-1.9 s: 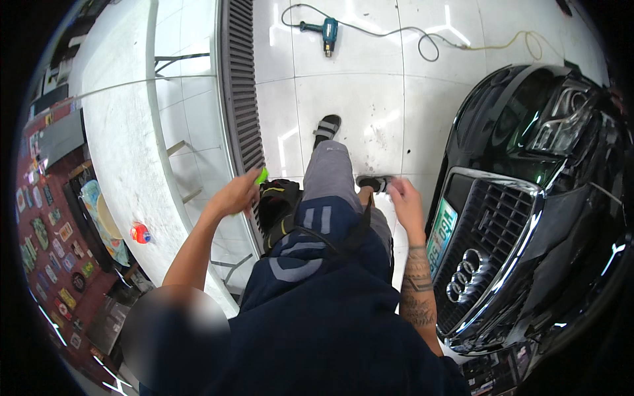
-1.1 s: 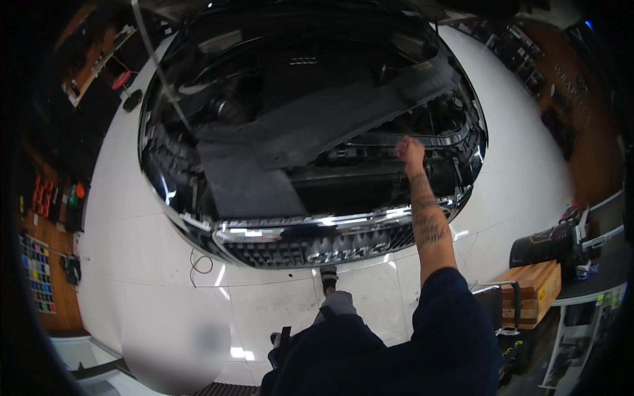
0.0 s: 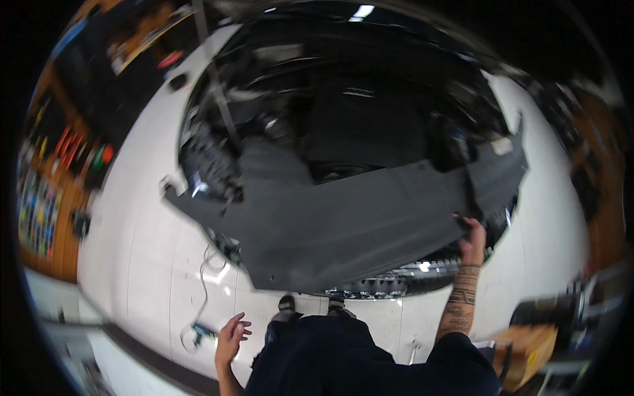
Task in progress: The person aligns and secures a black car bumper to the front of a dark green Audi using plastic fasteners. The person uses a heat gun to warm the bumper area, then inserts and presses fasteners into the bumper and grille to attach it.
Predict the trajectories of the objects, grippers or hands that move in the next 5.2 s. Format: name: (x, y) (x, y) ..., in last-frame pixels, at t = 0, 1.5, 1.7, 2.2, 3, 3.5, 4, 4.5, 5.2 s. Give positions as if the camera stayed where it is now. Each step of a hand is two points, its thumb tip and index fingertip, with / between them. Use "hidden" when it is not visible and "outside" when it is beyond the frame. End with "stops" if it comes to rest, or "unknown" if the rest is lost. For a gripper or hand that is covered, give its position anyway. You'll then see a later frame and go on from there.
black plastic radiator cover panel: (362, 220) (334, 219) (337, 215) (348, 218) (343, 218) (348, 220) (344, 222) (341, 226) (334, 223)
left hand: (242, 324)/(243, 315) (210, 220)/(214, 220) (206, 213)/(205, 210) (198, 201)/(199, 199) (207, 205)/(203, 203) (208, 207)/(207, 203) (215, 219)/(211, 215) (219, 223)/(215, 230) (217, 219)/(216, 225)
right hand: (466, 220)/(462, 216) (403, 258)/(399, 256) (384, 246)/(377, 246) (366, 238)/(370, 238) (423, 255)/(414, 261) (446, 252)/(442, 251) (433, 258)/(430, 260) (436, 257)/(433, 268) (439, 254)/(435, 262)

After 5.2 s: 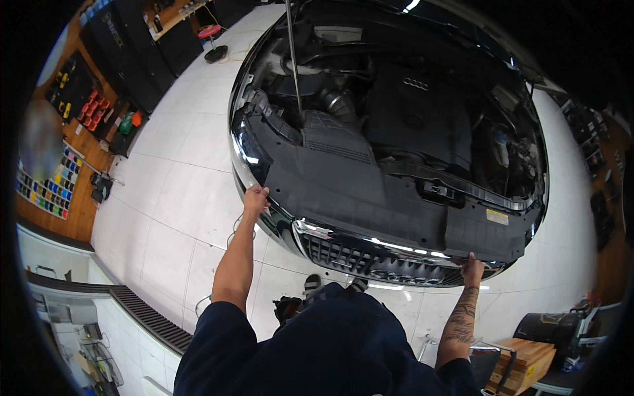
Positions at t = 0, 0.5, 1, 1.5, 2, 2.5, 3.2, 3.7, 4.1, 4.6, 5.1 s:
black plastic radiator cover panel: (386, 206) (397, 204) (403, 204) stops
handful of black plastic fasteners: hidden hidden hidden hidden hidden hidden hidden hidden (393, 335) (291, 319) (270, 281)
black plastic push fastener: hidden hidden hidden hidden hidden hidden hidden hidden hidden (312, 315) (268, 292)
left hand: (268, 188)/(266, 194) (269, 184)/(266, 190) (266, 283)/(268, 283) (284, 330)/(287, 329) (292, 326)/(293, 325) (282, 345)/(282, 343) (301, 349)/(299, 346) (432, 329)/(448, 334) (390, 317)/(402, 321) (289, 300)/(304, 305) (262, 287)/(267, 288)
right hand: (474, 251)/(469, 258) (472, 252)/(467, 262) (397, 300)/(395, 300) (375, 380)/(372, 375) (380, 375)/(380, 367) (385, 358)/(383, 349) (402, 380)/(397, 375) (416, 342)/(422, 340) (413, 346)/(413, 342) (311, 321)/(309, 308) (269, 303)/(262, 279)

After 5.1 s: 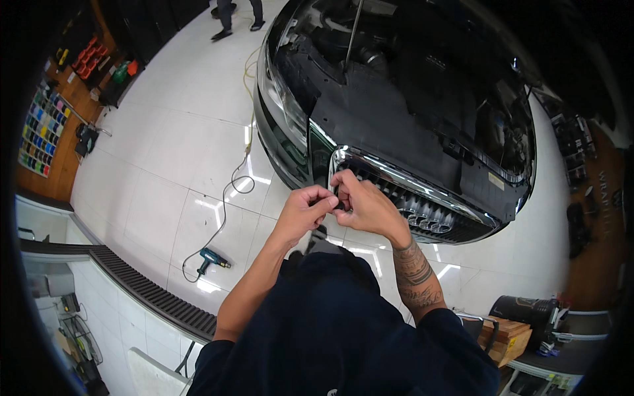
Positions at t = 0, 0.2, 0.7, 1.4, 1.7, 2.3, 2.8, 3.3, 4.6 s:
handful of black plastic fasteners: (333, 195) (323, 180) (303, 148) hidden hidden hidden hidden hidden hidden
black plastic push fastener: (339, 202) (324, 187) (313, 133) (322, 64) (314, 61) (311, 61) (312, 61) (308, 60) hidden
left hand: (332, 197)/(333, 201) (319, 182)/(320, 186) (308, 132)/(307, 135) (299, 71)/(303, 63) (299, 77)/(300, 68) (296, 75)/(300, 68) (299, 76)/(308, 69) (302, 79)/(299, 84) (311, 86)/(308, 90)
right hand: (339, 215)/(336, 186) (323, 196)/(324, 169) (318, 136)/(317, 128) (319, 63)/(320, 62) (313, 62)/(315, 60) (312, 61)/(314, 59) (311, 62)/(314, 60) (309, 62)/(309, 59) (309, 62)/(312, 63)

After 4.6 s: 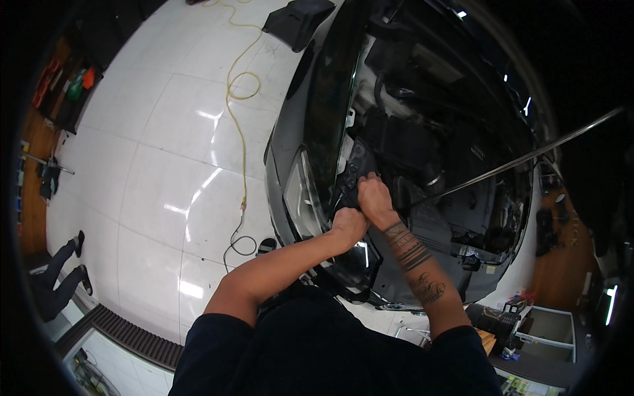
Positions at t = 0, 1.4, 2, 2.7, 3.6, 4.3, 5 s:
handful of black plastic fasteners: hidden hidden (393, 292) (417, 367) hidden hidden hidden
black plastic push fastener: hidden hidden hidden (429, 373) (479, 320) (505, 263) (505, 253)
left hand: (362, 225)/(356, 226) (358, 224)/(363, 208) (402, 269)/(420, 269) (426, 362)/(423, 366) (479, 318)/(477, 318) (481, 295)/(478, 293) (490, 282)/(493, 271)
right hand: (362, 187)/(364, 185) (361, 183)/(371, 175) (403, 299)/(411, 292) (426, 373)/(432, 374) (478, 322)/(479, 320) (503, 267)/(505, 261) (505, 258)/(502, 252)

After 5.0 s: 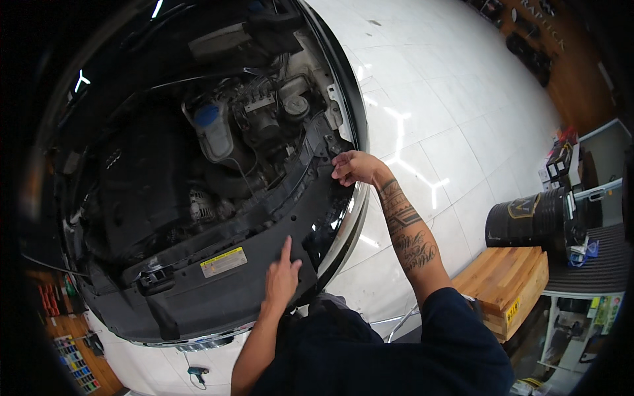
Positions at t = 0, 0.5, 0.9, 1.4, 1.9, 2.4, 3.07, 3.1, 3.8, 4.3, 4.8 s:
left hand: (300, 263)/(287, 239) (286, 226)/(278, 216) (281, 221)/(276, 224) (272, 218)/(267, 219) (260, 205)/(255, 205) (273, 214)/(265, 214) (270, 237)/(268, 229) (273, 246)/(271, 235) (283, 256)/(270, 230) stops
right hand: (335, 175)/(333, 165) (339, 172)/(333, 166) (341, 176)/(333, 165) (357, 191)/(355, 172) (376, 233)/(372, 216) (353, 249)/(352, 229) (321, 182)/(322, 173) (321, 178)/(322, 174) (334, 196)/(325, 161) (334, 186)/(327, 154) (325, 188)/(326, 154)

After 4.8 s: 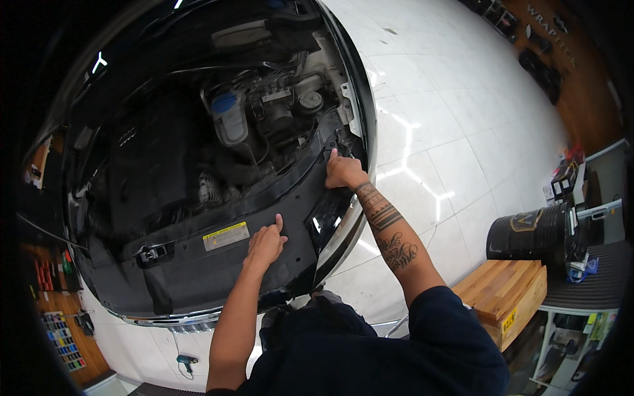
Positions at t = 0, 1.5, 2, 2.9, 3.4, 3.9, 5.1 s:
left hand: (284, 240)/(279, 216) (285, 233)/(285, 215) (289, 235)/(287, 227) (291, 233)/(286, 229) (292, 234)/(287, 213) stops
right hand: (332, 179)/(336, 148) (304, 190)/(303, 187) (294, 198)/(299, 195) (299, 193)/(302, 192) (303, 194)/(303, 190) (305, 190)/(305, 189) (306, 181)/(308, 182)

